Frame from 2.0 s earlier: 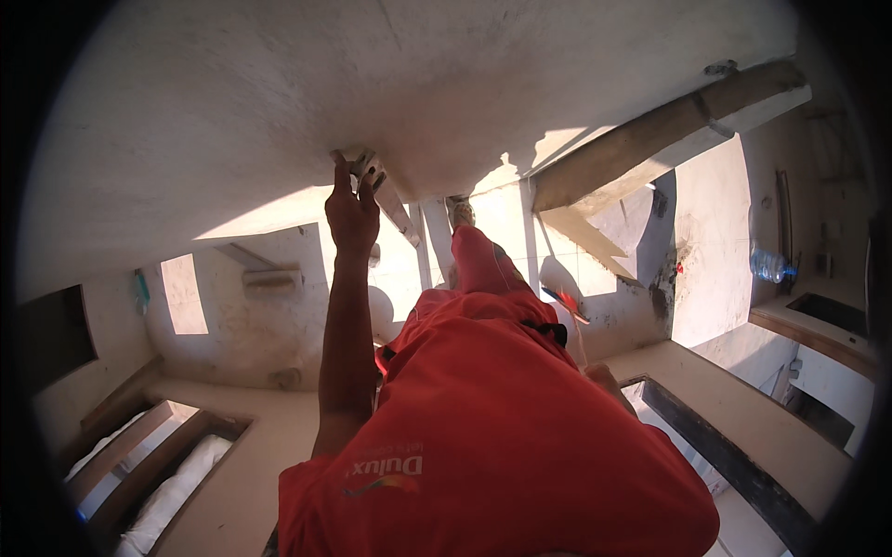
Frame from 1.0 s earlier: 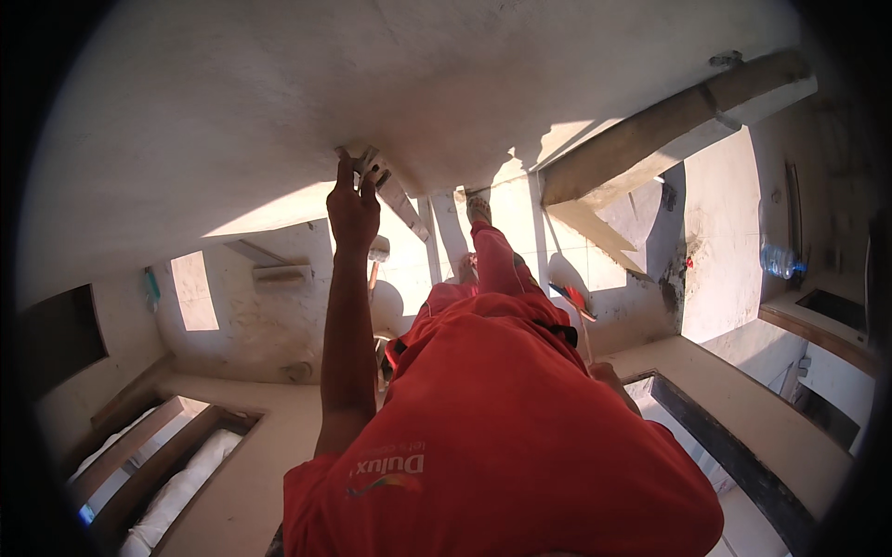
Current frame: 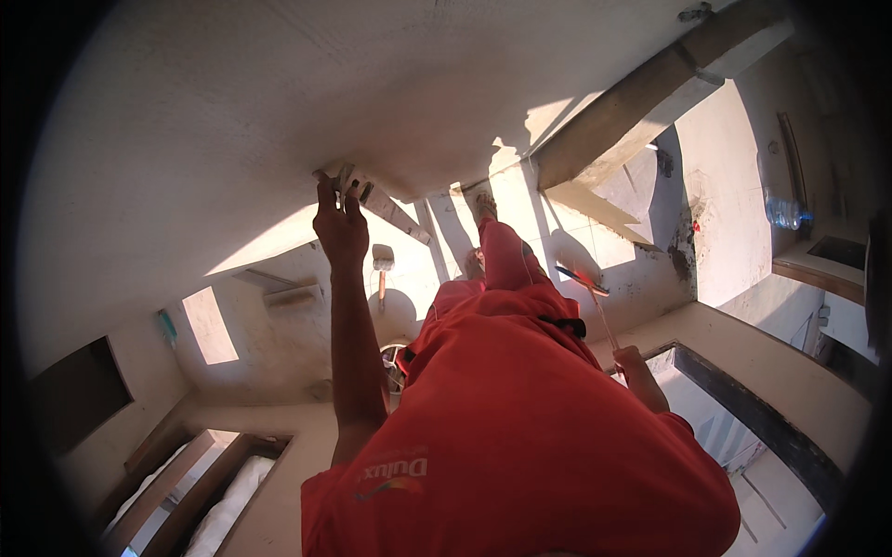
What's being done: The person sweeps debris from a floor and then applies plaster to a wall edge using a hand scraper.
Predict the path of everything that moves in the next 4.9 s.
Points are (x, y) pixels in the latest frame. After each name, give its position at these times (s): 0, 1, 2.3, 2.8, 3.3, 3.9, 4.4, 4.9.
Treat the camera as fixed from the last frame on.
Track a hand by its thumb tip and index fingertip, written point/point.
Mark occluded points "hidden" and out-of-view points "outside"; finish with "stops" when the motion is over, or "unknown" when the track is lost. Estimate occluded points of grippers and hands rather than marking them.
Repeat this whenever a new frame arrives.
red and blue broom: (595, 297) (473, 240) (547, 249) (555, 247) (557, 224) (563, 202) stops
long metal spirit level: (389, 210) (387, 290) (434, 263) (449, 251) (472, 227) (479, 217) (472, 215) (479, 211)
small hand scraper: (332, 175) (309, 334) (354, 299) (365, 272) (396, 237) (410, 222) (409, 221) (420, 211)
left hand: (353, 190)/(326, 171) (329, 316)/(301, 316) (380, 284)/(350, 276) (387, 262)/(363, 252) (421, 232)/(404, 219) (433, 214)/(416, 204) (431, 215)/(420, 203) (441, 208)/(431, 194)
right hand: (614, 351)/(613, 362) (543, 263)/(543, 259) (587, 292)/(588, 290) (583, 299)/(583, 298) (577, 275)/(576, 274) (597, 233)/(595, 231) (600, 243)/(598, 238) (591, 252)/(591, 242)

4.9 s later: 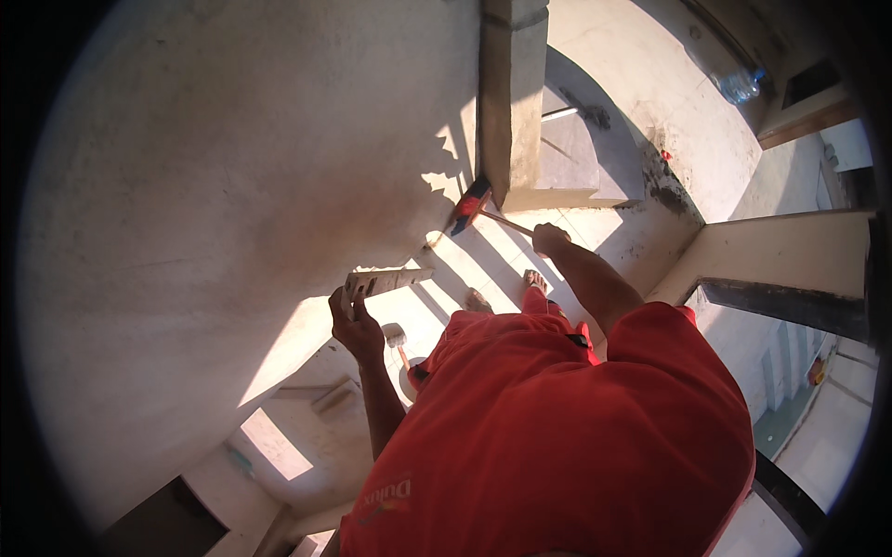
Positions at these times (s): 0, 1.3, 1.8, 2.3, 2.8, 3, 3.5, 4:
red and blue broom: (489, 216) (484, 247) (491, 262) (514, 268) (564, 273) (595, 272) (518, 282) (604, 266)
long metal spirit level: (392, 280) (392, 282) (395, 277) (397, 273) (401, 273) (396, 276) (406, 282) (412, 285)
small hand scraper: (344, 305) (335, 312) (337, 303) (342, 293) (335, 295) (328, 303) (326, 315) (336, 320)
left hand: (359, 294)/(346, 287) (350, 299)/(337, 295) (354, 289)/(339, 286) (357, 284)/(342, 276) (354, 282)/(336, 278) (348, 292)/(329, 287) (341, 304)/(317, 300) (352, 307)/(327, 303)
right hand: (544, 248)/(542, 238) (547, 289)/(549, 288) (563, 307)/(564, 303) (577, 316)/(579, 312) (605, 308)/(606, 307) (639, 330)/(642, 327) (581, 333)/(586, 330) (646, 304)/(645, 291)

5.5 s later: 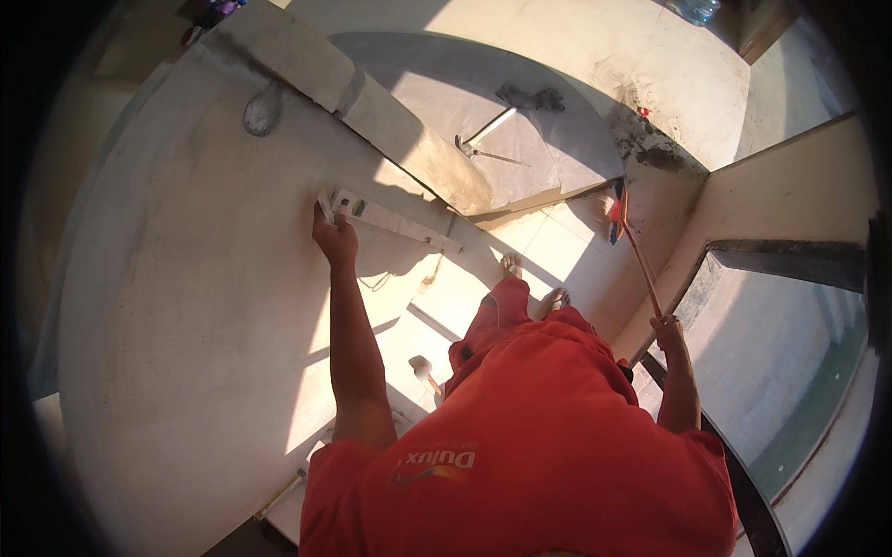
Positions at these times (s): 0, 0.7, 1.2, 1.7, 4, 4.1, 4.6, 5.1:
red and blue broom: (630, 237) (613, 274) (619, 261) (620, 247) (658, 221) (676, 211) (669, 262) (678, 191)
long metal spirit level: (393, 223) (386, 182) stops
small hand scraper: (326, 209) (324, 158) (161, 147) (117, 160) hidden hidden hidden hidden
left hand: (341, 209)/(325, 196) (342, 152)/(329, 157) (198, 97)/(184, 110) (128, 160)/(105, 156) (130, 158)/(108, 167) (130, 155)/(109, 163) (129, 152)/(114, 162) (129, 160)/(111, 164)
right hand: (651, 319)/(658, 322) (587, 373)/(604, 372) (640, 348)/(641, 363) (684, 299)/(690, 311) (707, 261)/(712, 261) (719, 260)/(719, 258) (727, 258)/(730, 255) (722, 203)/(722, 205)

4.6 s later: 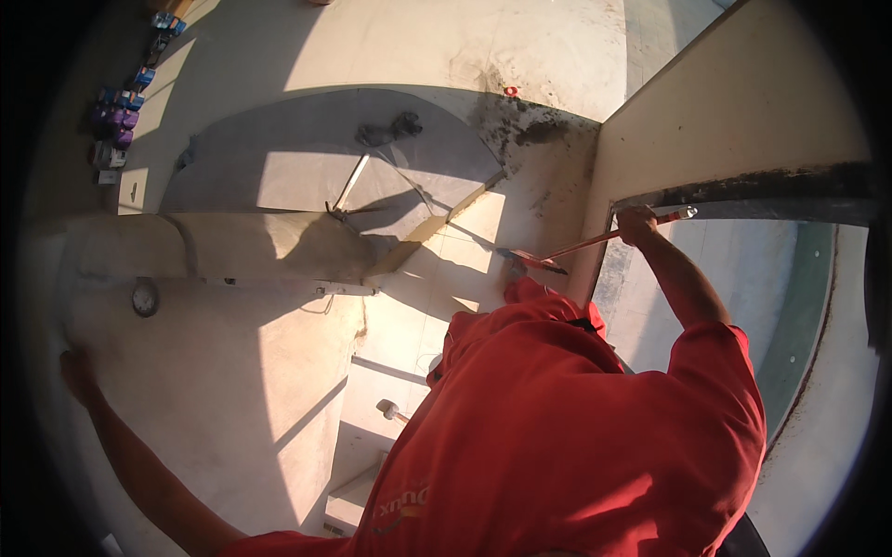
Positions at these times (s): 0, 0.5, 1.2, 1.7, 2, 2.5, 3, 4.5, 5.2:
red and blue broom: (564, 252) (556, 173) (563, 159) (557, 219) (546, 232) (543, 263) (539, 215) stops
small hand scraper: hidden hidden (97, 376) (403, 318) (397, 325) (435, 316) (448, 261) (509, 191) (513, 181)
left hand: (78, 346)/(72, 355) (81, 354)/(71, 360) (108, 347)/(103, 363) (410, 318)/(413, 330) (404, 317)/(410, 329) (441, 312)/(443, 317) (456, 256)/(461, 260) (413, 188)/(407, 176) (413, 183)/(407, 172)
right hand: (626, 229)/(630, 223) (608, 168)/(609, 170) (602, 240)/(605, 251) (539, 303)/(544, 309) (526, 303)/(529, 310) (534, 301)/(537, 303) (451, 277)/(444, 278) (510, 200)/(515, 197) (516, 191)/(516, 178)

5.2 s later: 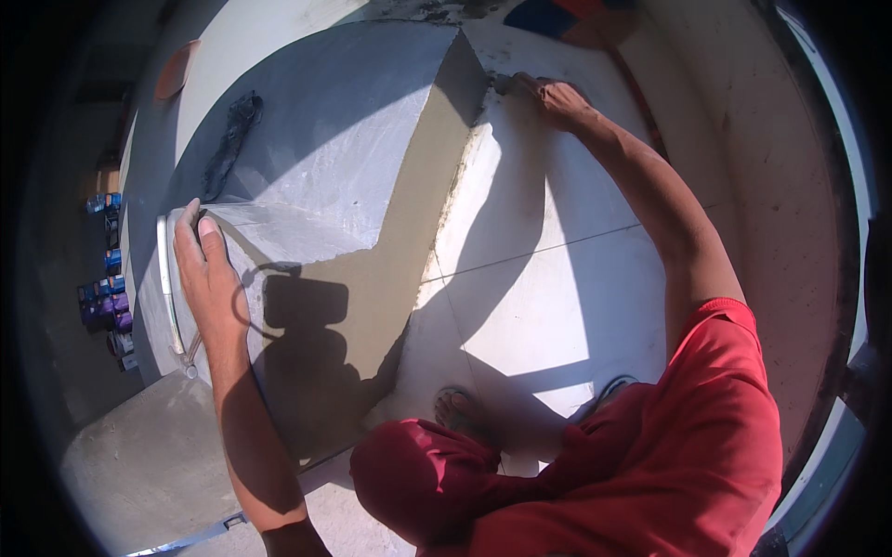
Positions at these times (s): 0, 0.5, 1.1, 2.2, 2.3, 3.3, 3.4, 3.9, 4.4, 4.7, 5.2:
small hand scraper: (516, 85) (510, 93) (511, 104) (493, 107) (493, 106) (488, 123) (484, 123) (483, 132) (476, 132) (477, 131) (478, 147)
right hand: (535, 100)/(518, 78) (529, 107)/(519, 93) (528, 112)/(524, 108) (518, 116)/(511, 111) (518, 116)/(511, 111) (516, 128)/(509, 125) (514, 129)/(507, 126) (514, 135)/(508, 134) (508, 136)/(500, 134) (506, 139)/(502, 139) (505, 151)/(502, 149)

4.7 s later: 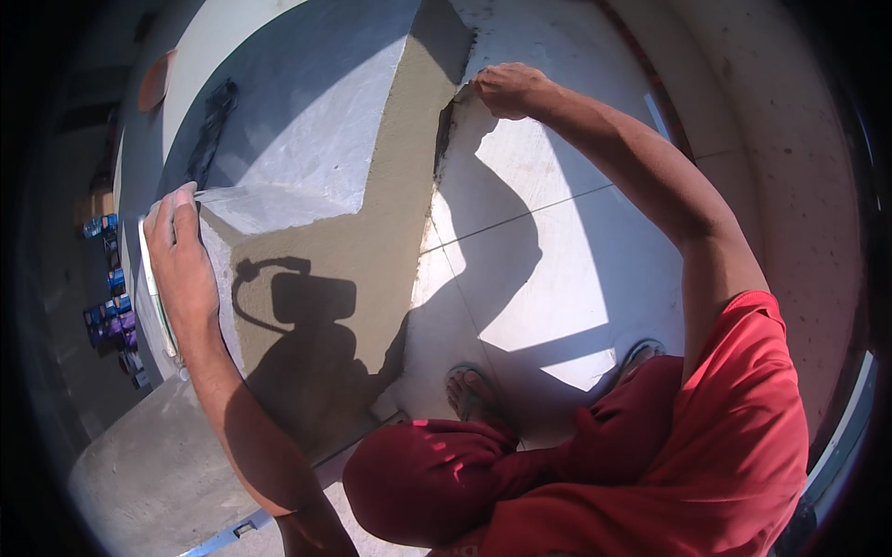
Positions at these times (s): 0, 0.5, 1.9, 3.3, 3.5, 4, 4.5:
small hand scraper: (467, 91) (469, 105) (466, 127) (459, 147) (457, 154) (455, 158) (450, 172)
right hand: (498, 96)/(494, 97) (498, 108)/(495, 106) (492, 134)/(489, 130) (482, 155)/(479, 157) (484, 161)/(484, 162) (479, 171)/(478, 173) (478, 178)/(477, 180)

